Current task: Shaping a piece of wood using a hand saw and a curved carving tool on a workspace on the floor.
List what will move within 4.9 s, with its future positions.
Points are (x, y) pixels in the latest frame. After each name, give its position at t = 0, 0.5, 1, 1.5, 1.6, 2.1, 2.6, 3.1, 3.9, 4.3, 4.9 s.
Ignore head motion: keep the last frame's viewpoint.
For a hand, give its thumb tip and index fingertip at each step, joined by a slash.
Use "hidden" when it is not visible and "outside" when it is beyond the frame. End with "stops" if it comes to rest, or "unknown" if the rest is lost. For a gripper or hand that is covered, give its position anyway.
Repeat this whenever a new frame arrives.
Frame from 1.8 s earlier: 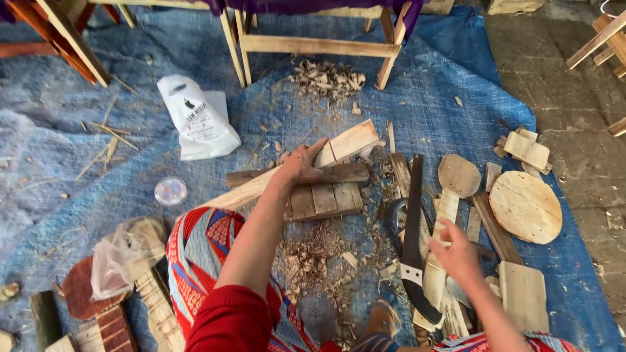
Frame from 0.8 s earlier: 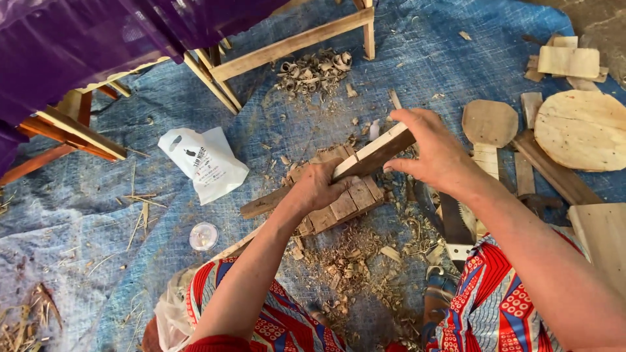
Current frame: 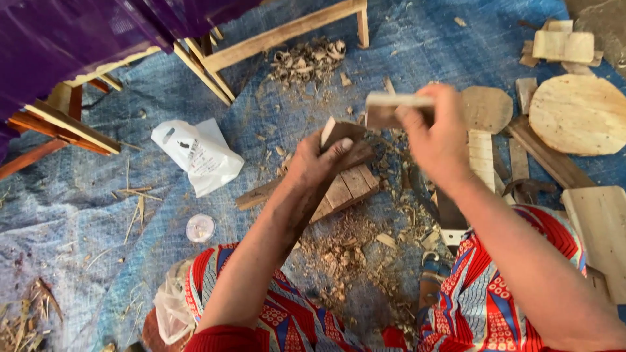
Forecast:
long wooden plank: (315, 181) (264, 168) (230, 161) (235, 161) (234, 159) (235, 174) (258, 190) (248, 203) (287, 195) (295, 200) (297, 203)
small wooden offcut block: (396, 110) (409, 189) (362, 235) (331, 233) (331, 233) (331, 233) (331, 233) (331, 233) (331, 233) hidden hidden
curved sickle-shaped carving knife: (415, 199) (415, 199) (415, 199) (415, 199) (415, 199) (415, 199) (433, 207) (405, 220) (340, 307) (251, 250) (240, 244)
left hand: (354, 144)/(344, 139) (232, 102)/(251, 101) (214, 104)/(210, 101) (222, 119)/(216, 115) (220, 121)/(215, 116) (228, 150)/(217, 137) (250, 184)/(237, 162) (261, 198)/(246, 178) (305, 198)/(302, 176) (301, 205)/(304, 187) (303, 208)/(307, 186)
right hand: (399, 101)/(419, 92) (412, 185)/(414, 178) (381, 197)/(374, 183) unknown

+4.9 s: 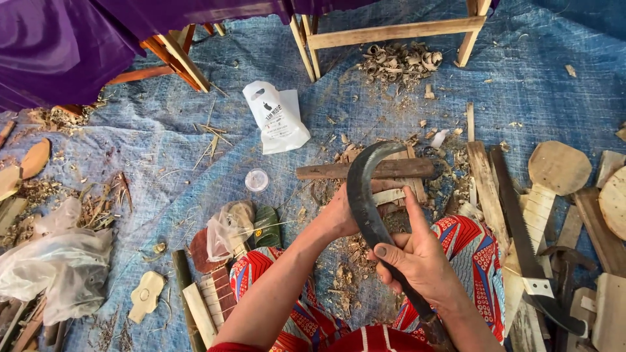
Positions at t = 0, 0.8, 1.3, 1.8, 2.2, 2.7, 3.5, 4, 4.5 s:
long wooden plank: (381, 198) (383, 195) (387, 194) (390, 195) (385, 196) (374, 206) (369, 208) (373, 207) (388, 195)
curved sickle-shaped carving knife: (378, 238) (376, 237) (382, 231) (386, 233) (378, 236) (395, 229) (384, 232) (395, 233) (374, 242)
left hand: (386, 205)/(396, 187) (385, 209)/(391, 185) (384, 214)/(395, 181) (382, 212)/(394, 182) (379, 209)/(389, 195) (395, 217)/(399, 209) (390, 218)/(388, 210) (387, 222)/(394, 213) (382, 214)/(383, 204)
right hand: (380, 246)/(407, 188) (381, 243)/(405, 185) (389, 232)/(403, 181) (388, 229)/(405, 182) (386, 236)/(404, 188) (402, 228)/(413, 187) (398, 233)/(405, 191) (403, 231)/(411, 192) (392, 243)/(404, 193)

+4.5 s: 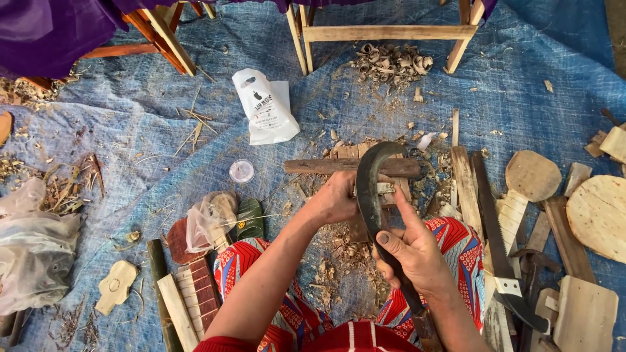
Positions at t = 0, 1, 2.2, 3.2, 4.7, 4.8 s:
long wooden plank: (378, 189) (352, 208) (354, 207) (357, 196) stops
curved sickle-shaped carving knife: (378, 231) (405, 222) (406, 223) (385, 236) (378, 242) (378, 243)
left hand: (370, 207)/(372, 197) (391, 216)/(401, 198) (391, 217)/(400, 206) (375, 216)/(378, 205) (379, 212)/(387, 195) (373, 215)/(384, 196)
right hand: (383, 235)/(394, 188) (409, 217)/(415, 192) (410, 222)/(417, 198) (383, 245)/(396, 194) (374, 257)/(398, 194) (373, 257)/(396, 194)

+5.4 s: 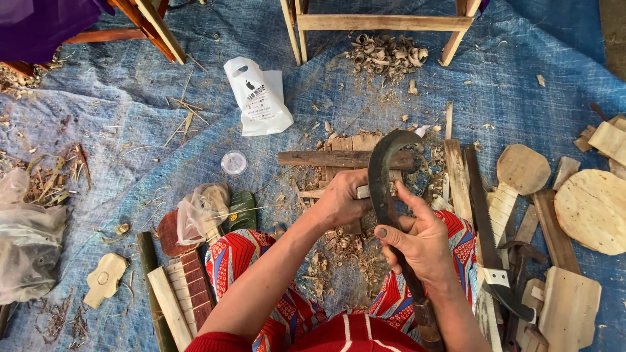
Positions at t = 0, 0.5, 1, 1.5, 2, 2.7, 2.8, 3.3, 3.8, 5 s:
long wooden plank: (352, 193) (344, 198) (352, 193) (348, 192) (345, 202) (352, 190) (349, 190) (346, 195) (339, 201) (343, 196)
curved sickle-shaped carving knife: (385, 220) (393, 219) (389, 223) (384, 221) (405, 221) (387, 226) (385, 228) (384, 224) (393, 222) (382, 225)
left hand: (377, 204)/(387, 188) (382, 208)/(390, 192) (385, 205)/(390, 192) (374, 207)/(381, 195) (392, 215)/(401, 193) (371, 209)/(379, 200) (371, 209)/(379, 198) (375, 213)/(383, 198) (387, 214)/(391, 200) (374, 207)/(376, 198)
right hand: (382, 231)/(397, 185) (385, 227)/(404, 187) (391, 235)/(402, 180) (381, 237)/(397, 186) (397, 227)/(412, 190) (382, 239)/(400, 188) (382, 244)/(397, 187) (380, 241)/(396, 191) (386, 235)/(403, 189) (378, 243)/(390, 187)

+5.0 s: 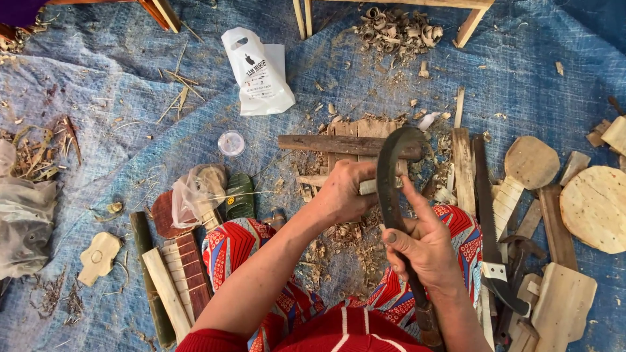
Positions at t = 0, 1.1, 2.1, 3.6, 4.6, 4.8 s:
long wooden plank: (350, 184) (351, 185) (346, 187) (345, 195) (341, 188) (337, 192)
curved sickle-shaped carving knife: (392, 217) (391, 226) (387, 231) (408, 220) (393, 222) (397, 218)
left hand: (383, 197)/(386, 188) (385, 200)/(387, 193) (385, 201)/(393, 188) (397, 219)/(399, 199) (381, 200)/(389, 186) (389, 205)/(395, 193)
right hand: (388, 237)/(402, 177) (392, 244)/(408, 182) (384, 248)/(406, 182) (399, 227)/(416, 196) (389, 235)/(404, 182) (394, 232)/(408, 185)

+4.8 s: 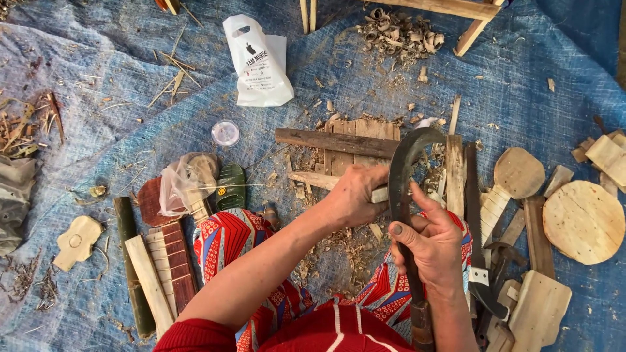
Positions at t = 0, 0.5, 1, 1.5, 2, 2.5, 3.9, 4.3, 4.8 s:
long wooden plank: (340, 186) (345, 191) (352, 175) (340, 183) (340, 187) (344, 180) (335, 189) (339, 186) (340, 190)
curved sickle-shaped carving knife: (400, 215) (425, 206) (394, 221) (396, 213) (400, 213) (393, 221) (419, 215) (397, 224) (390, 225)
left hand: (391, 202)/(399, 190) (397, 212)/(407, 202) (377, 194)/(394, 171) (385, 199)/(395, 182) (386, 208)/(395, 191) (383, 195)/(386, 183) (392, 193)/(392, 176) (385, 195)/(386, 180) (381, 201)/(381, 192)
right hand: (396, 229)/(412, 183) (413, 213)/(427, 186) (390, 237)/(404, 178) (391, 225)/(407, 180) (393, 218)/(409, 187) (385, 231)/(403, 180) (408, 222)/(426, 186) (393, 239)/(404, 178) (388, 237)/(399, 182)

